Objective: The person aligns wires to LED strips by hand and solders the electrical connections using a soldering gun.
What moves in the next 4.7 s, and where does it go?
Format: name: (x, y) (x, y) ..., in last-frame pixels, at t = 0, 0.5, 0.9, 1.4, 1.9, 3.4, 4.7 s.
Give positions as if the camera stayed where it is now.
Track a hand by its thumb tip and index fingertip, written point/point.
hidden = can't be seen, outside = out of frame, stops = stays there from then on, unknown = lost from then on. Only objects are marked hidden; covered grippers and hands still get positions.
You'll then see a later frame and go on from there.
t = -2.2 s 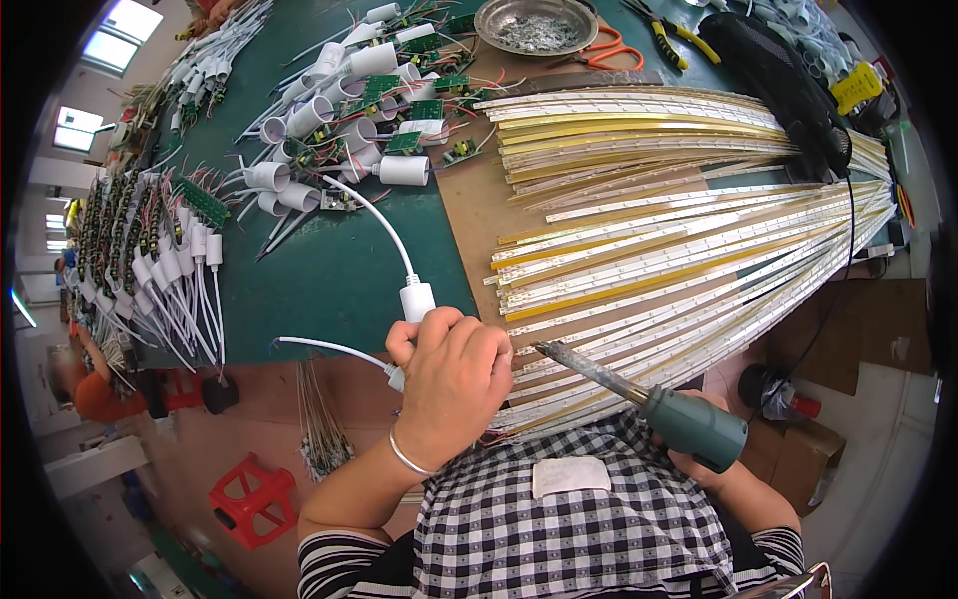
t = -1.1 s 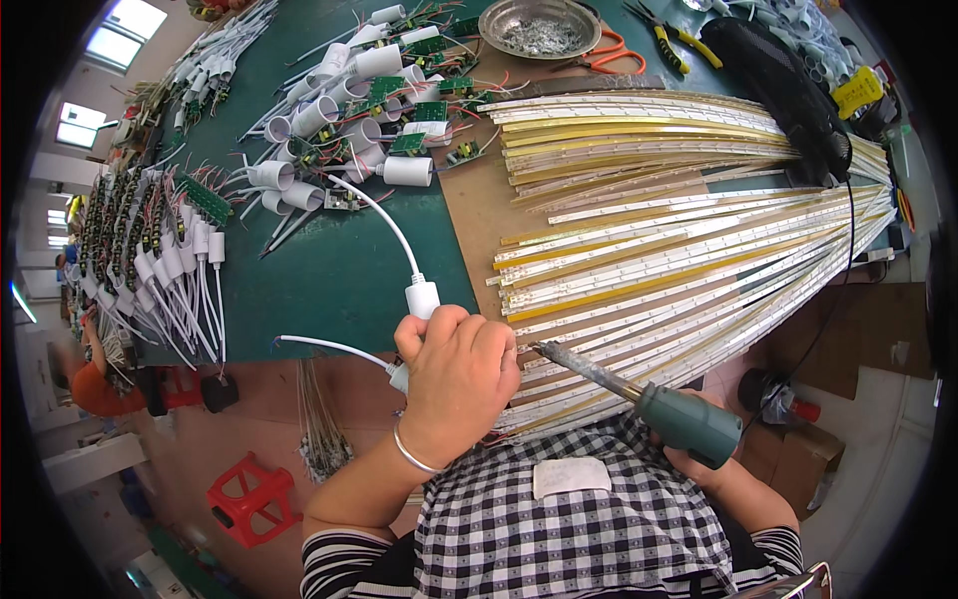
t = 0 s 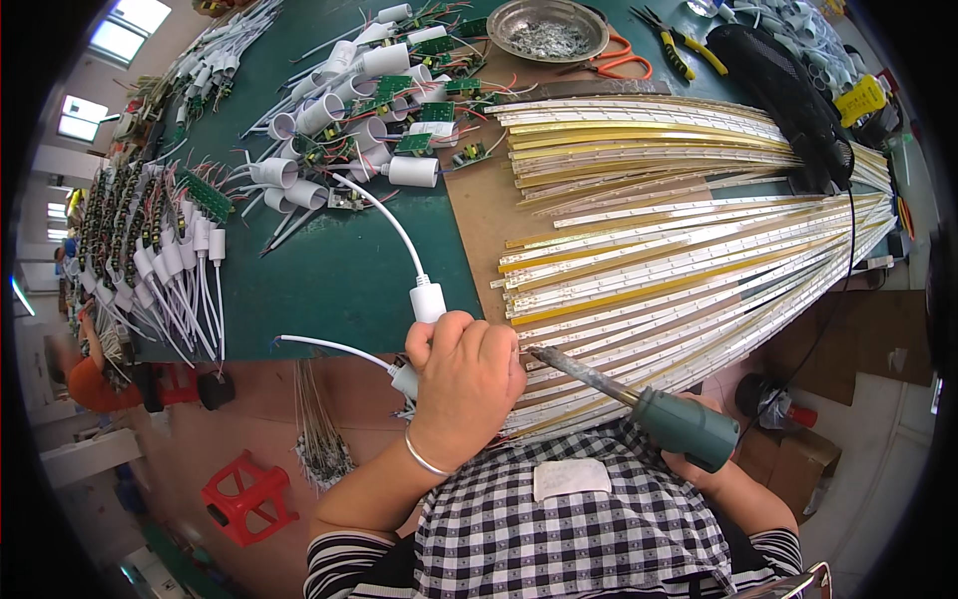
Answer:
green soldering gun: (666, 416) (664, 417) (660, 415) (681, 416) (665, 417) (715, 368) (628, 300)
right hand: (654, 448)/(649, 423) (647, 455)/(641, 429) (645, 452)/(644, 425) (656, 451)/(652, 421) (650, 450)/(650, 418) (706, 421)/(673, 368) (633, 356)/(600, 288)

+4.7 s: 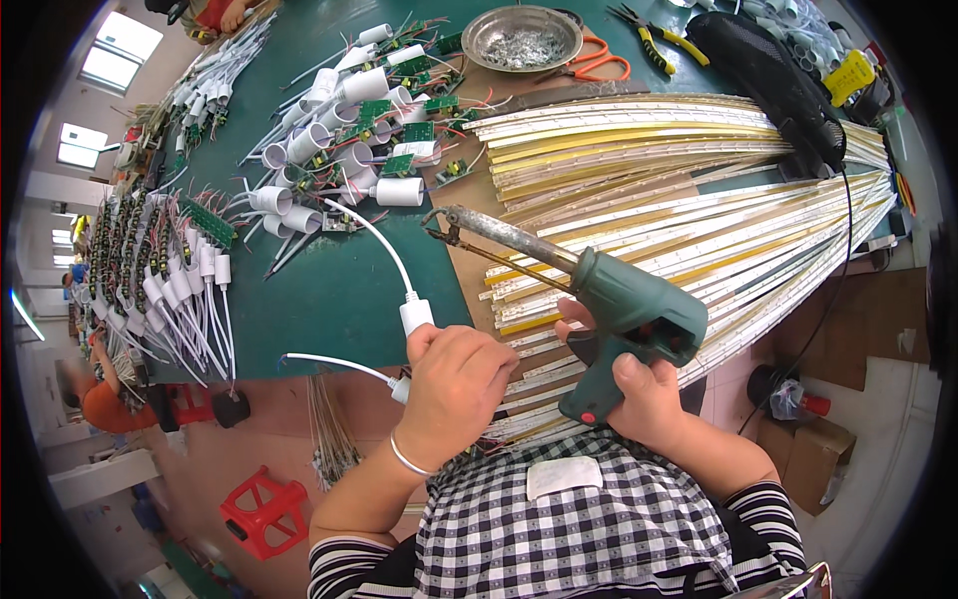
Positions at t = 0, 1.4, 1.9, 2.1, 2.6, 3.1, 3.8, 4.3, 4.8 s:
green soldering gun: (614, 302) (684, 417) (670, 421) (694, 419) (712, 391) (707, 392) (721, 372) (723, 372) (711, 379)
white end cap with cable and driver board: (416, 316) (419, 306) (421, 306) (421, 305) (418, 307) (418, 306) (419, 384) stops
white end cap with cable and driver board: (302, 219) (302, 219) (302, 219) (302, 219) (302, 219) (302, 219) (302, 219) (296, 216) (371, 292)
left hand: (504, 367)/(508, 362) (503, 358)/(506, 350) (503, 360)/(508, 355) (503, 359)/(508, 353) (502, 358)/(506, 353) (502, 360)/(504, 350) (405, 339)/(390, 326) (373, 224)/(367, 217) (463, 328)/(459, 323)
right hand: (619, 358)/(588, 293) (662, 447)/(662, 406) (652, 455)/(656, 412) (666, 458)/(669, 405) (696, 437)/(674, 385) (694, 434)/(670, 385) (702, 412)/(682, 378) (701, 410)/(684, 375) (693, 420)/(675, 377)

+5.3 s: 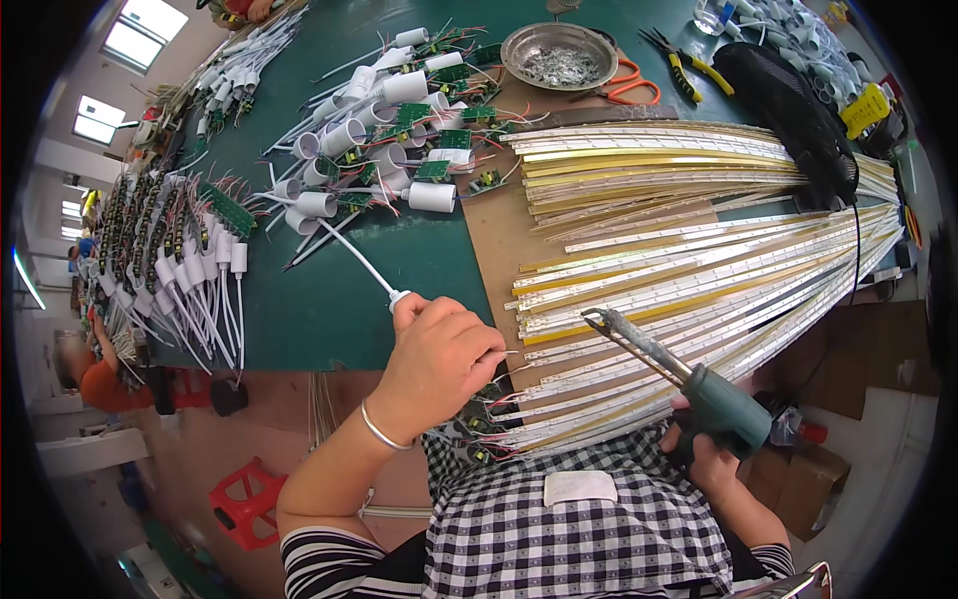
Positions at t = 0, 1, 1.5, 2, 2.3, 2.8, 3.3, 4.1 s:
green soldering gun: (714, 401) (684, 428) (676, 428) (669, 428) (666, 430) (678, 432) (678, 430) (668, 429)
left hand: (495, 357)/(493, 351) (507, 360)/(507, 358) stops
right hand: (690, 435)/(676, 400) (667, 462)/(662, 437) (656, 463)/(651, 436) (652, 460)/(646, 439) (649, 462)/(650, 436) (659, 460)/(657, 438) (662, 459)/(659, 435) (652, 460)/(650, 438)

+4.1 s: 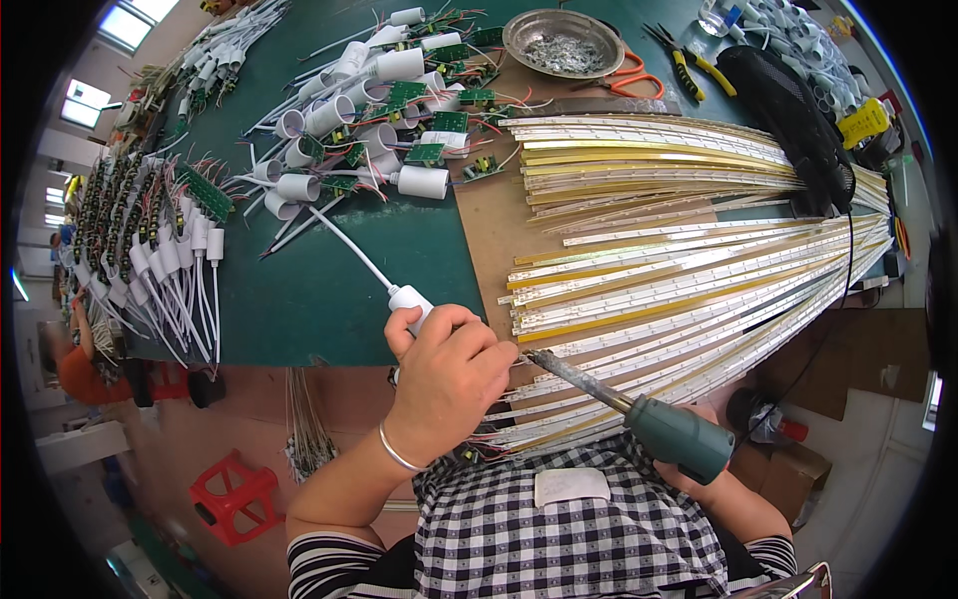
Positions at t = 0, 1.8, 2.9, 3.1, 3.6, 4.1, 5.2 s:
green soldering gun: (660, 427) (665, 333) (681, 421) (673, 419) (667, 417) stops
right hand: (644, 458)/(642, 436) (668, 406)/(651, 296) (661, 468)/(653, 418) (658, 454)/(648, 430) (652, 461)/(643, 433) (652, 462)/(645, 425) (649, 464)/(640, 436)

